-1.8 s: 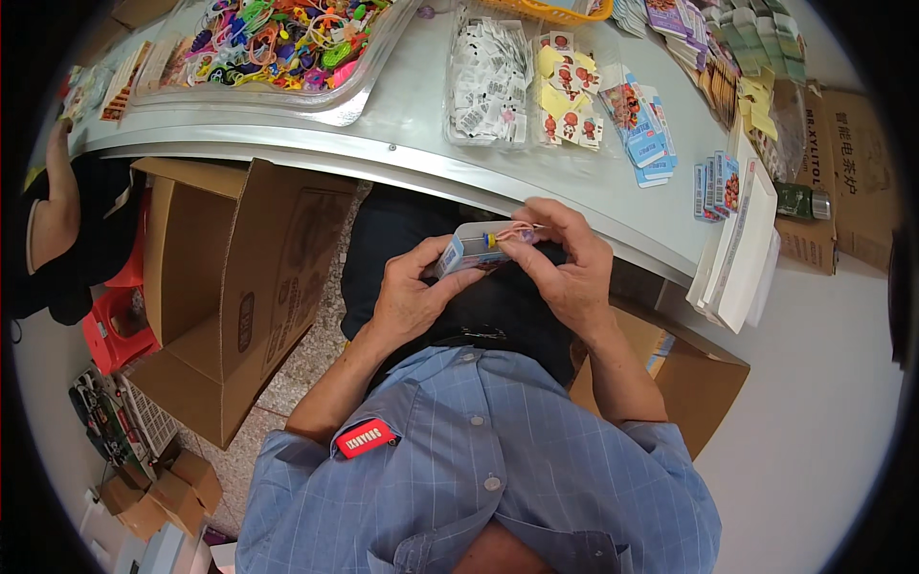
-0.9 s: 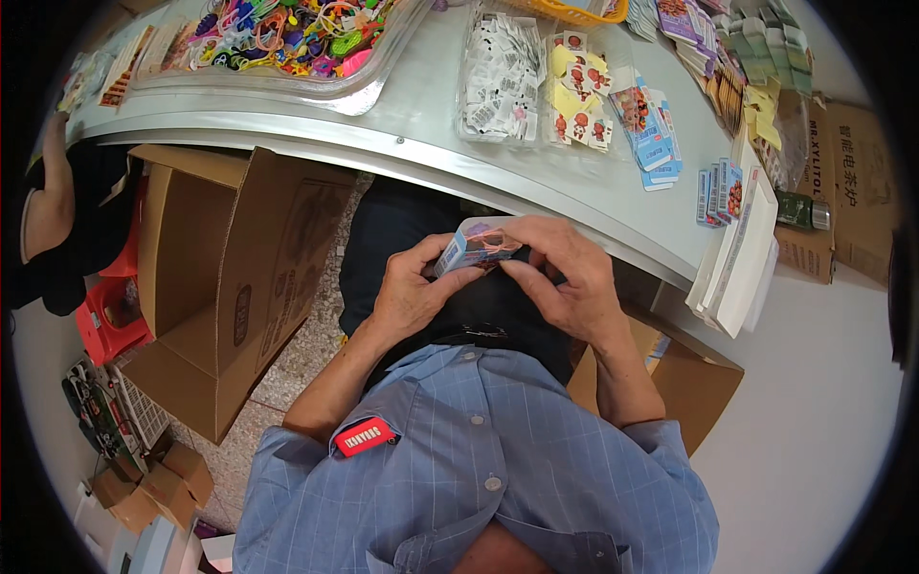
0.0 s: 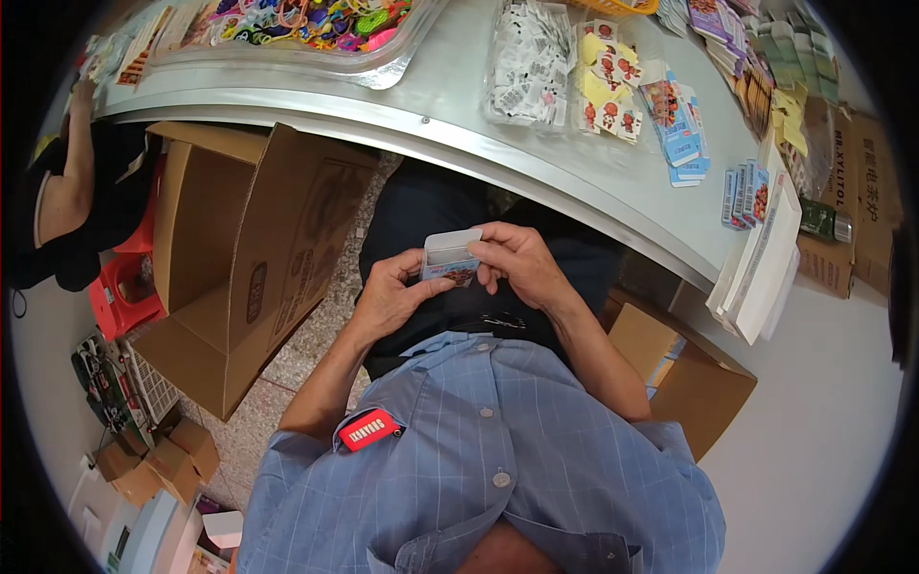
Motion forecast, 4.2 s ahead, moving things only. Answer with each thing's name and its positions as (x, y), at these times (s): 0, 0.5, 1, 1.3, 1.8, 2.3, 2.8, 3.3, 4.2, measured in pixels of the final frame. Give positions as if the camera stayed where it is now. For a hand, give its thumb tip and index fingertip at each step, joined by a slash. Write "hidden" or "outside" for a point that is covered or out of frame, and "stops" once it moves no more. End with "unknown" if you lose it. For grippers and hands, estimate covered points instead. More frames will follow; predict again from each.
small blue printed carton: (451, 260) (441, 268) (443, 266) (442, 268) (442, 270) (446, 268) (585, 196) (759, 177) (764, 190)
small blue printed carton: (671, 115) (671, 115) (671, 115) (671, 115) (671, 115) (671, 115) (671, 115) (671, 115) (540, 237)
left hand: (447, 285)/(450, 255) (421, 253)/(432, 240) (424, 259)/(424, 242) (424, 259)/(425, 244) (421, 261)/(428, 252) (427, 265)/(429, 253) (489, 218)/(476, 166) (499, 235)/(502, 220) (531, 326)/(553, 177)
right hand: (475, 247)/(461, 242) (460, 250)/(448, 242) (463, 249)/(452, 240) (462, 250)/(451, 243) (462, 259)/(454, 250) (461, 266)/(457, 253) (590, 247)/(628, 213) (728, 160)/(768, 153) (585, 246)/(592, 218)

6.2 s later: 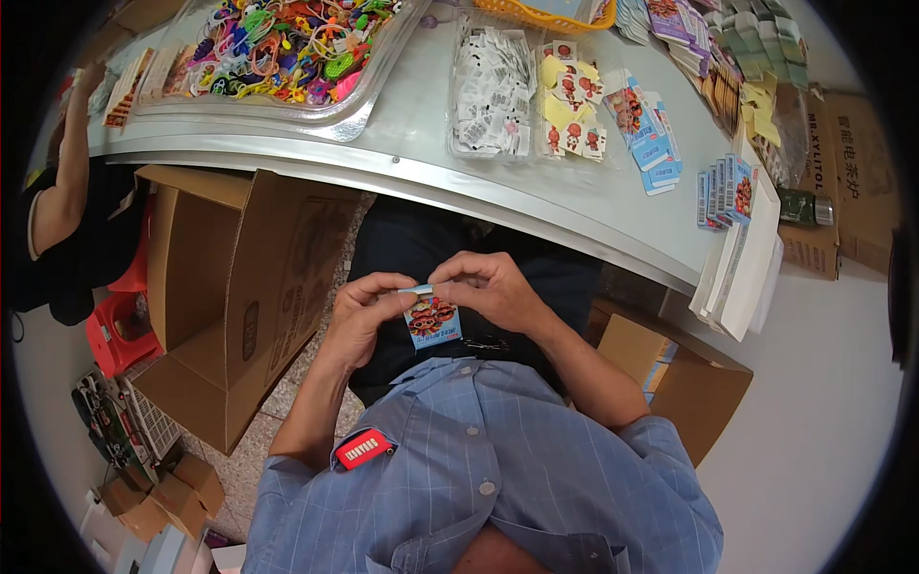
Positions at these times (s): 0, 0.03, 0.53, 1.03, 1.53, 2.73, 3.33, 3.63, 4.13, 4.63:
small blue printed carton: (432, 316) (431, 317) (432, 317) (408, 288) (389, 272) hidden (405, 264) (407, 261) (414, 263) (422, 259)
light blue card packet: hidden hidden hidden outside outside outside outside outside outside (559, 68)
left hand: (407, 297)/(411, 285) (407, 296)/(411, 284) (411, 302)/(418, 288) (338, 284)/(380, 294) (393, 270)/(391, 247) unknown
right hand: (443, 291)/(433, 284) (441, 292)/(432, 285) (449, 298)/(438, 285) (446, 309)/(437, 291) outside outside outside outside outside (615, 69)/(596, 59)

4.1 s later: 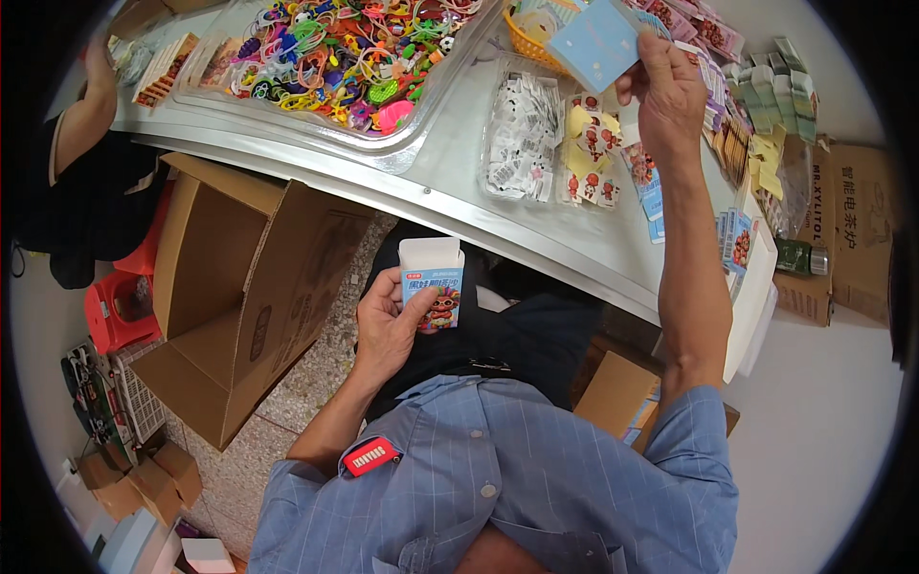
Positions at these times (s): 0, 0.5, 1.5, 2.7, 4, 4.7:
small blue printed carton: (432, 291) (441, 288) (465, 293) (462, 293) (467, 289) (462, 286)
light blue card packet: (596, 44) (587, 129) hidden hidden hidden hidden
left hand: (430, 292)/(424, 275) (440, 291)/(433, 272) (457, 308)/(455, 279) (467, 314)/(462, 285) (463, 309)/(457, 280) (456, 306)/(451, 277)
right hand: (647, 43)/(626, 49) (636, 134)/(620, 121) (607, 165)/(616, 144) (512, 295)/(486, 278) (562, 181)/(546, 174) (557, 160)/(560, 158)

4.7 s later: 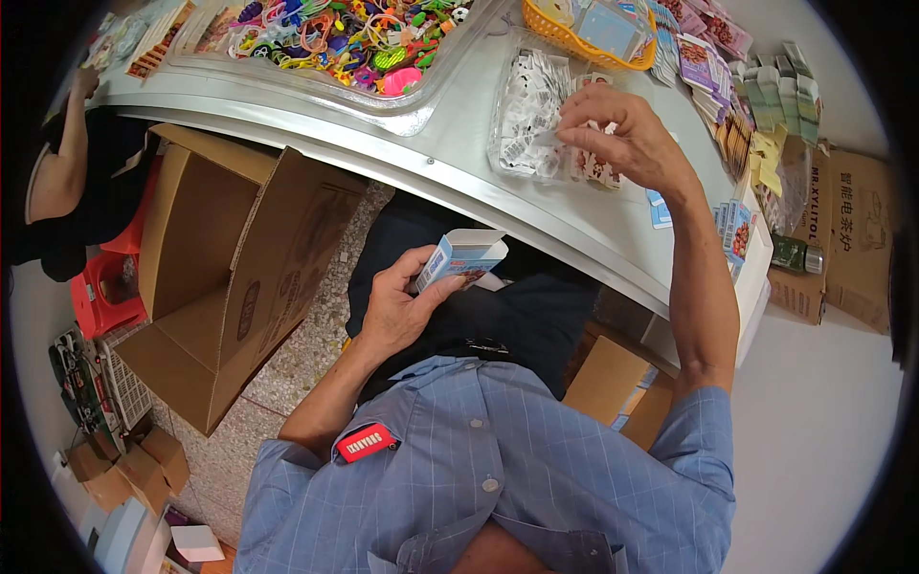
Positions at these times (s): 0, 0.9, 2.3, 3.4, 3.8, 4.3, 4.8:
small blue printed carton: (462, 261) (482, 239) (423, 219) (495, 270) (502, 281) (446, 294) (435, 302)
small white sachet: hidden (549, 152) (505, 212) stops
left hand: (455, 282)/(450, 252) (474, 257)/(471, 226) (417, 243)/(409, 212) (489, 295)/(490, 254) (488, 301)/(491, 265) (436, 314)/(440, 284) (414, 282)/(422, 280)
right hand: (567, 136)/(570, 134) (571, 153)/(569, 159) (390, 30)/(414, 19) (546, 281)/(542, 260) (573, 295)/(569, 258) (473, 283)/(464, 274) (457, 286)/(446, 274)

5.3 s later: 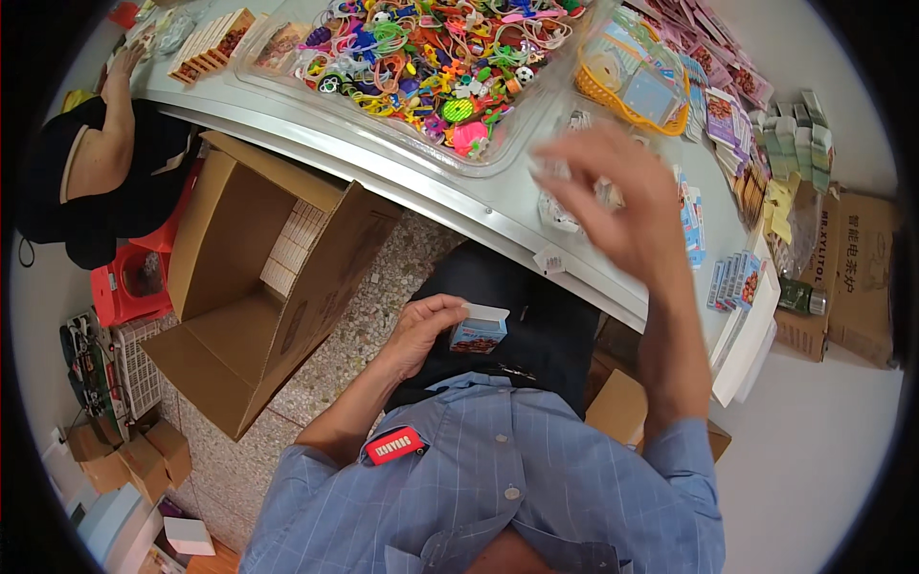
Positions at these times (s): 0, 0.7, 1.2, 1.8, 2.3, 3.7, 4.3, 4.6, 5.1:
small blue printed carton: (478, 330) (469, 322) (481, 329) (483, 329) (475, 326) (467, 312) (778, 293) (754, 282) (750, 280)
left hand: (462, 310)/(469, 307) (455, 311)/(465, 313) (468, 312)/(479, 317) (465, 314)/(476, 314) (462, 312)/(468, 302) (432, 308)/(435, 299) (551, 326)/(557, 309) (637, 343)/(635, 314) (764, 274)/(737, 274)
right hand: (546, 189)/(538, 160) (605, 112)/(608, 70) (506, 324)/(504, 313) (506, 327)/(498, 314) (498, 312)/(488, 303) (481, 345)/(502, 294) (752, 305)/(777, 302) (750, 287)/(752, 288) (749, 278)/(751, 275)

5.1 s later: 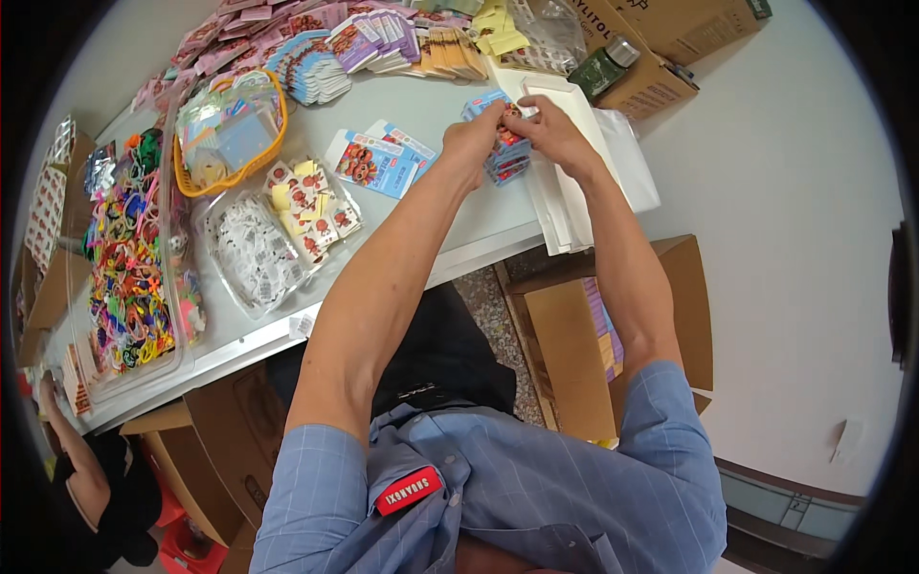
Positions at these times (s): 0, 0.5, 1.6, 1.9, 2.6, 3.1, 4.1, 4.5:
small blue printed carton: (503, 122) (505, 125) (522, 127) stops
small blue printed carton: (373, 164) (373, 164) (370, 172) (396, 265) (371, 360) (418, 343) (420, 380) (420, 386)
left hand: (503, 103)/(492, 131) (507, 110)/(508, 136) (457, 294)/(458, 282) (381, 333)/(365, 257) (398, 374)/(386, 331) (409, 344)/(393, 318) (408, 368)/(407, 362) (407, 373)/(407, 362)
right hand: (507, 119)/(517, 111) (509, 121)/(503, 139) (377, 171)/(395, 145) (420, 253)/(420, 254) (384, 358)/(369, 319) (427, 328)/(429, 303) (428, 357)/(428, 353) (433, 355)/(429, 351)

